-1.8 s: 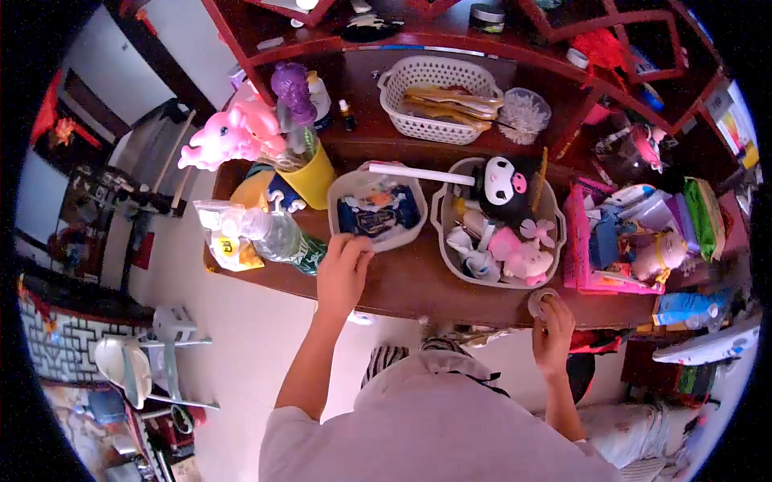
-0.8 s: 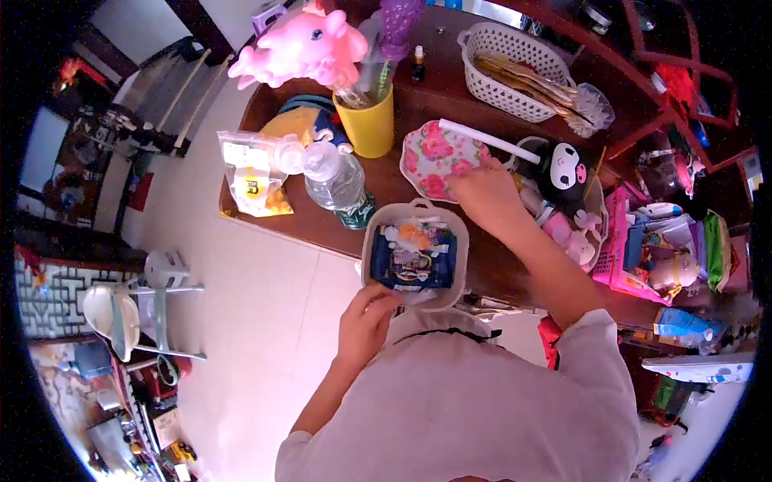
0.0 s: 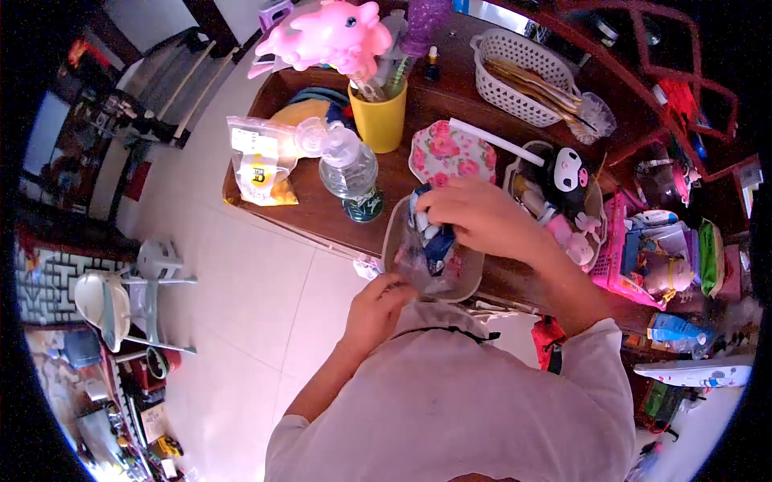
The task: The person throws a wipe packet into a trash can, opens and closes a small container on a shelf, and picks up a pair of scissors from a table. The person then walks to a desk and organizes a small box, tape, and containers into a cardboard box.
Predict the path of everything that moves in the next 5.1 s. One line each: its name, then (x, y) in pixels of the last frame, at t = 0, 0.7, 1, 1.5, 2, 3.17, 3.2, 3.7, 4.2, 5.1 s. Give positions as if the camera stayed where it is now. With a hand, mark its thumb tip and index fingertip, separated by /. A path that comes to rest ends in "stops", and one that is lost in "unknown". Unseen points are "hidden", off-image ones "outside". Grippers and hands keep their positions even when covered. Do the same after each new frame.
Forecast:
dark blue wipe packet with dark label: (432, 235) (379, 288) (365, 304) (389, 318) (396, 317) (393, 313) (393, 314) (406, 314) stops
handful of coins: hidden (427, 221) (427, 221) (426, 223) (452, 229) (469, 199) (467, 199) (424, 223) hidden hidden
left hand: (400, 298)/(411, 291) (375, 287)/(362, 271) (361, 302)/(357, 293) (379, 328)/(388, 303) (390, 325)/(395, 302) (387, 322)/(389, 299) (386, 321)/(388, 299) (391, 323)/(400, 300) (391, 326)/(400, 300) (398, 322)/(404, 299)
right hand: (452, 225)/(442, 220) (436, 300)/(432, 276) (462, 242)/(444, 232) (446, 247)/(437, 236) (469, 225)/(468, 217) (460, 211)/(453, 209) (466, 199)/(458, 199) (454, 239)/(451, 231) (430, 231)/(423, 222) (457, 204)/(448, 210)

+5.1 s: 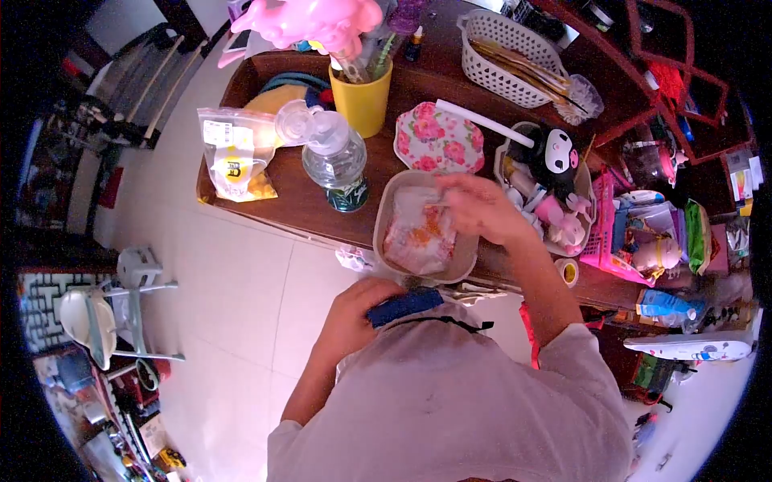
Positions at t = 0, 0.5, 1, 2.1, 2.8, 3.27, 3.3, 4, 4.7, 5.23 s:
small beige plastic basket: (426, 228) (430, 226) (412, 247) (432, 175) stops
roll of clear tape: (567, 272) (567, 272) (567, 272) (567, 272) (567, 272) (553, 275) (553, 273) (497, 248) (665, 139) (720, 121)
dark blue wipe packet with dark label: (404, 307) (429, 299) (410, 335) (433, 251) (434, 234) (440, 259) (440, 258) (471, 293) (435, 296) (449, 296)
left hand: (396, 316)/(400, 292) (402, 302)/(418, 281) (384, 335)/(402, 311) (417, 246)/(425, 226) (433, 229)/(432, 199) (438, 252)/(440, 236) (438, 253)/(440, 238) (470, 293)/(473, 270) (432, 295)/(432, 277) (449, 294)/(447, 273)
right hand: (451, 190)/(441, 195) (511, 201)/(502, 215) (459, 193)/(459, 185) (468, 207)/(466, 197) (525, 289)/(524, 272) (551, 288)/(556, 279) (550, 288)/(553, 278) (529, 248)/(512, 252) (667, 162)/(661, 150) (719, 140)/(713, 126)

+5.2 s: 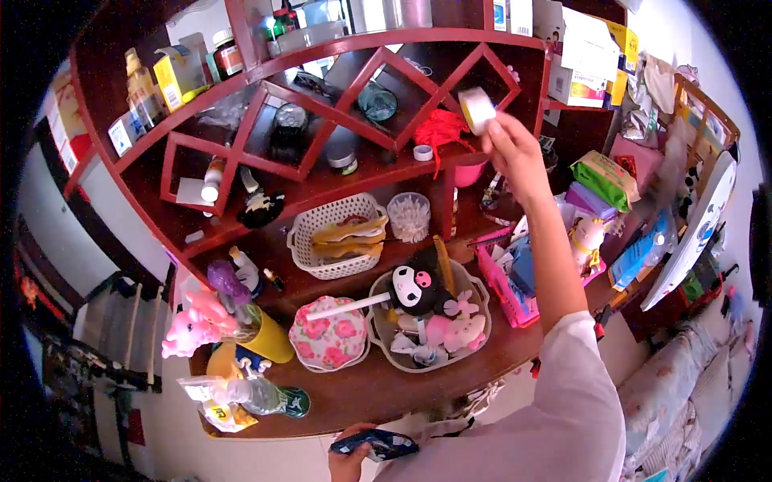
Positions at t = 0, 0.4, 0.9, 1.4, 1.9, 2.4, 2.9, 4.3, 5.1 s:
roll of clear tape: (476, 110) (432, 61) (424, 66) hidden hidden hidden hidden hidden hidden
dark blue wipe packet with dark label: (375, 443) (380, 445) (380, 447) outside outside (166, 466) (119, 424) (74, 387) hidden
left hand: (370, 443)/(368, 429) (373, 446)/(369, 431) (375, 450)/(368, 436) outside outside (155, 468)/(163, 466) (118, 427)/(122, 425) (73, 391)/(72, 391) unknown
right hand: (495, 125)/(483, 119) (447, 70)/(439, 66) (459, 80)/(453, 69) (303, 460)/(316, 464) outside (170, 460)/(179, 461) (120, 418)/(126, 421) (87, 382)/(89, 384) (79, 368)/(81, 369)

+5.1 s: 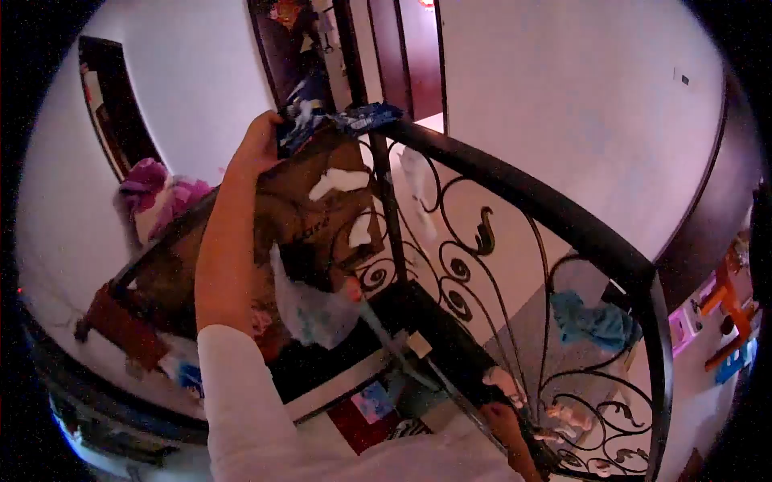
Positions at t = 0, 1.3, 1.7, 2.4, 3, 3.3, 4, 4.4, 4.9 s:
dark blue wipe packet with dark label: (302, 117) (342, 97) (275, 201) (350, 109) hidden hidden hidden hidden hidden
blue wipe packet with white pattern: (368, 117) (368, 117) (352, 224) (410, 315) (494, 419) outside hidden hidden hidden
left hand: (281, 116)/(295, 116) (323, 82)/(333, 87) (269, 142)/(296, 158) (325, 107)/(331, 110) (436, 191)/(454, 176) outside unknown
right hand: (481, 409)/(481, 409) (426, 347)/(423, 351) (381, 260)/(369, 272) (428, 338)/(430, 348) (489, 437)/(486, 448) outside unknown

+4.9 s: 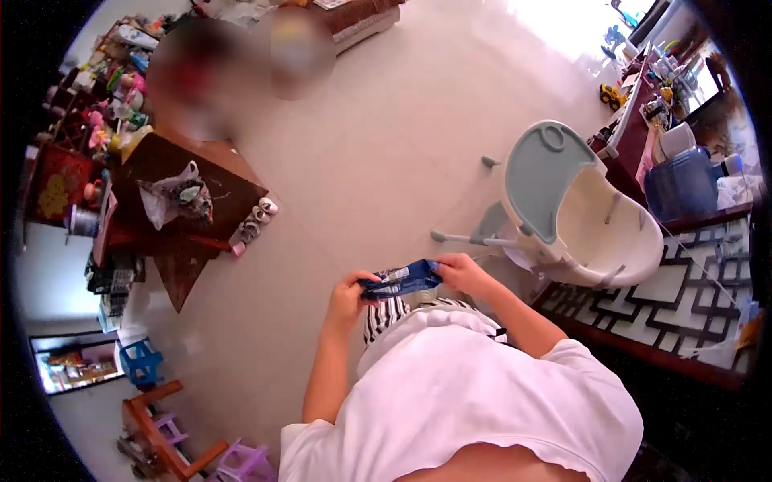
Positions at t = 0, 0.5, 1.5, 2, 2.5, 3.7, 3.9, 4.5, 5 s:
blue wipe packet with white pattern: (399, 281) (379, 111) hidden hidden hidden hidden hidden hidden hidden
handful of coins: hidden hidden hidden hidden (228, 183) (110, 348) (98, 321) hidden hidden
left hand: (364, 287)/(374, 279) (347, 111)/(352, 109) (410, 41)/(408, 45) (343, 111)/(347, 112) (253, 261)/(252, 257) (108, 350)/(105, 344) (93, 325)/(94, 318) (76, 270)/(78, 267) (83, 219)/(85, 219)
right hand: (435, 266)/(430, 275) (402, 132)/(407, 143) (524, 112)/(521, 113) (386, 53)/(396, 56) (217, 186)/(221, 193) (98, 323)/(99, 329) (97, 311)/(97, 316) (89, 253)/(90, 257) (87, 202)/(89, 204)

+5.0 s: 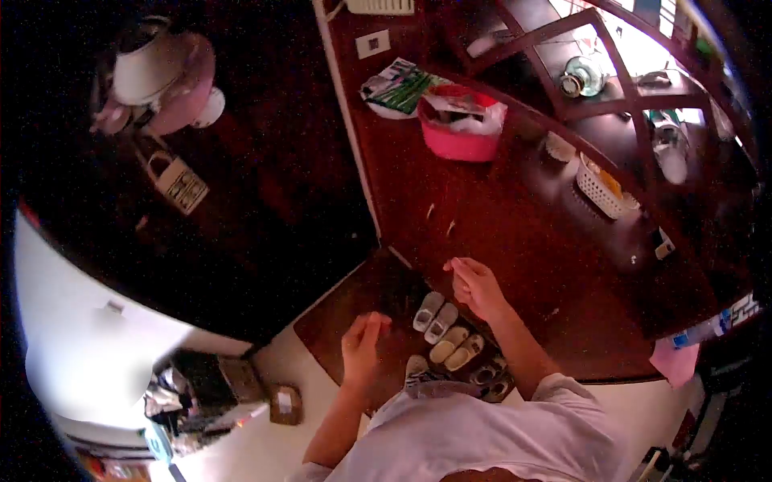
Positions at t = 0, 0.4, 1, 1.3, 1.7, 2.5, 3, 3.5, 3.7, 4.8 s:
small translucent container: hidden hidden hidden hidden (424, 91) (390, 159) (412, 199) (426, 233) (415, 230) (428, 213)
round translucent lid: hidden hidden hidden hidden (421, 78) (397, 135) (419, 186) (442, 218) (426, 202) (543, 160)
left hand: (373, 318)/(383, 317) (382, 145)/(391, 140) (401, 97)/(412, 92) (395, 98)/(403, 91) (420, 95)/(420, 74) (390, 171)/(398, 137) (392, 182)/(414, 182) (415, 231)/(445, 228) (407, 208)/(439, 227) (435, 183)/(436, 225)
right hand: (458, 259)/(447, 269) (444, 138)/(442, 134) (450, 117)/(451, 112) (454, 113)/(459, 111) (443, 86)/(439, 97) (398, 155)/(416, 163) (413, 196)/(433, 211) (417, 242)/(472, 238) (404, 242)/(462, 220) (433, 210)/(433, 192)

